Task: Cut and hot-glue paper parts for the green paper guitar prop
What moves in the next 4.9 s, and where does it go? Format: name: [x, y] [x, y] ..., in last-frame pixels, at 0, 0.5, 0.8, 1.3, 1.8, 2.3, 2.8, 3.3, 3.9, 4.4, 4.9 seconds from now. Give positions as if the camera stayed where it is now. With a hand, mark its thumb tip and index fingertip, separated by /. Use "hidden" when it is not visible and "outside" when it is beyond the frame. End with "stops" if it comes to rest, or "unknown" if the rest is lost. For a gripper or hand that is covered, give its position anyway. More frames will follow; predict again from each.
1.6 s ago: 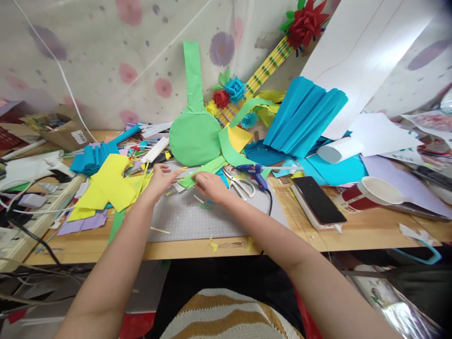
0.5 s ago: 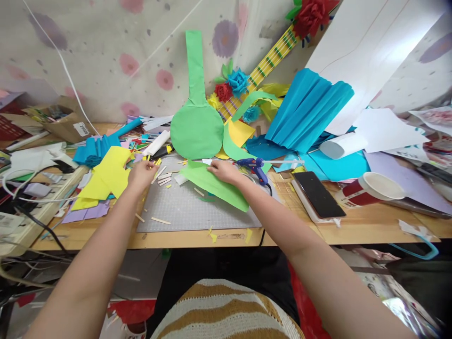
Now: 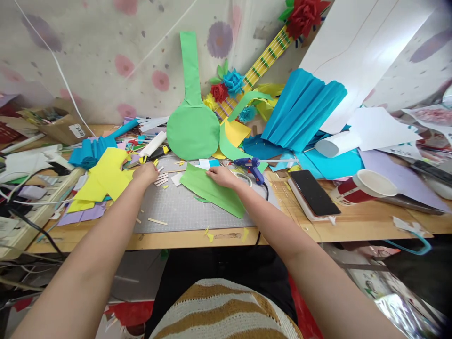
long creased green paper sheet: [213, 190] [216, 190] [218, 193] [223, 197] stops
short thin white stick: hidden hidden [190, 171] [196, 168] [197, 175] [204, 182] stops
right hand: [207, 173]/[208, 178] [208, 176]/[211, 180] [208, 177]/[209, 178] [201, 167]/[201, 163] [200, 162]/[201, 161] [204, 169]/[204, 168] stops

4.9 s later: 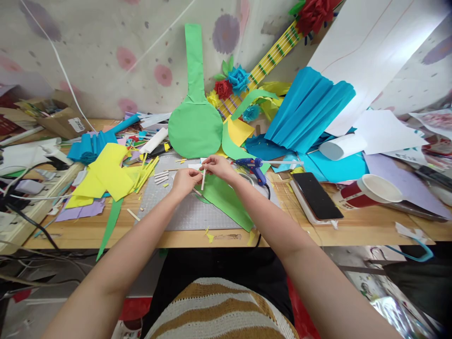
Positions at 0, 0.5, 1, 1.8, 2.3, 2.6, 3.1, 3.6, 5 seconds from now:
left hand: [203, 175]/[203, 176] [200, 170]/[201, 175] [206, 176]/[202, 179] [187, 159]/[187, 157] [201, 172]/[201, 174] [191, 167]/[189, 172] [201, 172]/[202, 175] [194, 166]/[195, 169] [205, 176]/[203, 177]
right hand: [202, 167]/[203, 166] [202, 165]/[202, 164] [201, 172]/[193, 165] [206, 180]/[203, 179] [205, 177]/[205, 177] [209, 176]/[209, 175] [205, 178]/[208, 177] [210, 175]/[211, 177] [209, 170]/[211, 173]

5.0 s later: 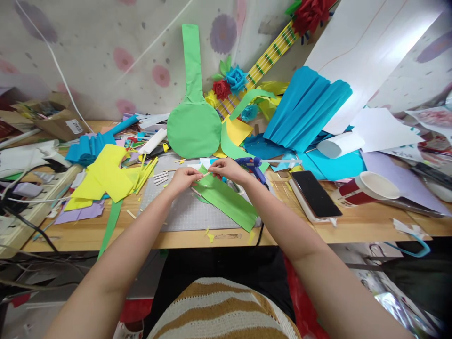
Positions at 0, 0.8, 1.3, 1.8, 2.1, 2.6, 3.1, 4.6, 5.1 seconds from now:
short thin white stick: [206, 175] [209, 165] [210, 168] [206, 164] [207, 166] [209, 165] [210, 166] [213, 176] [217, 174]
left hand: [205, 176]/[202, 177] [201, 169]/[200, 172] [209, 170]/[208, 176] [208, 170]/[201, 176] [210, 172]/[208, 178] [212, 171]/[209, 177] [207, 165]/[203, 171] [209, 168]/[208, 171] [208, 167]/[206, 169]
right hand: [208, 170]/[210, 173] [200, 168]/[210, 160] [206, 170]/[210, 160] [200, 165]/[208, 167] [203, 168]/[207, 171] [202, 164]/[208, 171] [205, 163]/[210, 172] [208, 171]/[210, 178] [209, 170]/[211, 179]

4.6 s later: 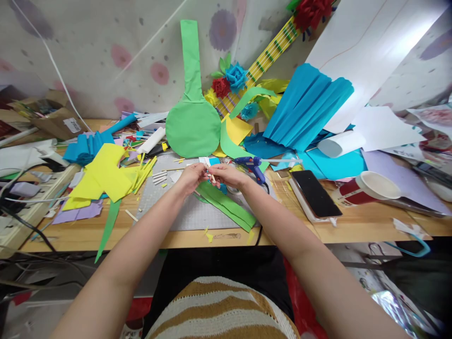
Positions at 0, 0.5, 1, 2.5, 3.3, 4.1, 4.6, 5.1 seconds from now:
left hand: [208, 168]/[207, 171] [207, 166]/[205, 168] [192, 162]/[193, 162] [202, 175]/[205, 174] [207, 176]/[204, 181] [204, 177]/[205, 179] [205, 172]/[204, 175] [209, 175]/[204, 176]
right hand: [207, 170]/[209, 178] [208, 169]/[210, 179] [214, 169]/[213, 182] [211, 152]/[213, 161] [214, 159]/[209, 161] [212, 160]/[208, 162] [216, 159]/[212, 161] [215, 158]/[212, 160]

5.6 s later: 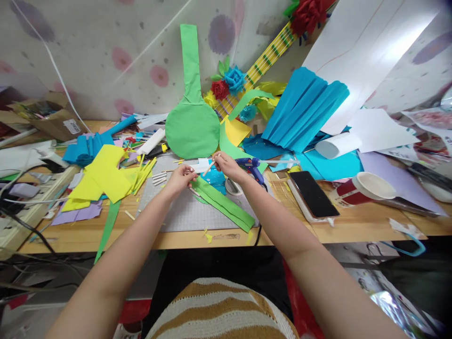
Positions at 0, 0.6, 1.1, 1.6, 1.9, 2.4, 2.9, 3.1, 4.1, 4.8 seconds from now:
short thin white stick: [209, 168] [201, 172] [208, 166] [207, 167] [208, 168] [208, 168] [206, 169] [206, 169] [202, 169] [210, 164]
left hand: [200, 173]/[194, 172] [201, 172]/[201, 175] [202, 171]/[204, 172] [202, 173]/[200, 175] [203, 171]/[203, 174] [206, 170]/[202, 172] [207, 167]/[206, 169] [209, 171]/[206, 171] [153, 173]/[148, 179] [139, 184]/[140, 183]
right hand: [215, 158]/[212, 160] [207, 161]/[204, 164] [216, 157]/[215, 160] [215, 159]/[217, 166] [216, 159]/[216, 166] [214, 159]/[216, 172] [208, 162]/[211, 172] [207, 161]/[212, 175] [205, 169]/[211, 175] [216, 163]/[220, 168]

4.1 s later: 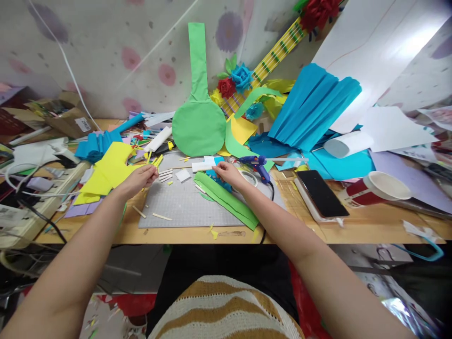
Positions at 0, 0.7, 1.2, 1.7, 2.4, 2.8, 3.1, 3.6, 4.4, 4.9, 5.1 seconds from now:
long creased green paper sheet: [226, 200] [226, 200] [226, 200] [232, 193] [219, 193] [220, 198] [208, 206] [216, 208] [215, 210] [219, 208] [218, 205]
short thin white stick: [208, 167] [216, 161] [217, 165] [218, 156] [207, 159] [213, 156] [216, 153] [211, 161] [213, 168] [214, 166] [215, 162]
left hand: [161, 169]/[156, 175] [147, 181]/[148, 179] [195, 171]/[192, 171] [210, 164]/[205, 164] [208, 172]/[213, 161] [213, 176]/[217, 166] [218, 175]/[216, 168] [217, 170]/[214, 167] [213, 168]/[213, 164] [214, 168]/[214, 164] [215, 170]/[216, 168]
right hand: [211, 167]/[217, 172] [222, 160]/[226, 165] [224, 164]/[226, 168] [225, 165]/[226, 169] [215, 166]/[217, 170] [221, 162]/[223, 164] [224, 160]/[226, 161] [220, 164]/[220, 166] [220, 172]/[223, 162] [222, 166]/[226, 161] [225, 163]/[230, 160]

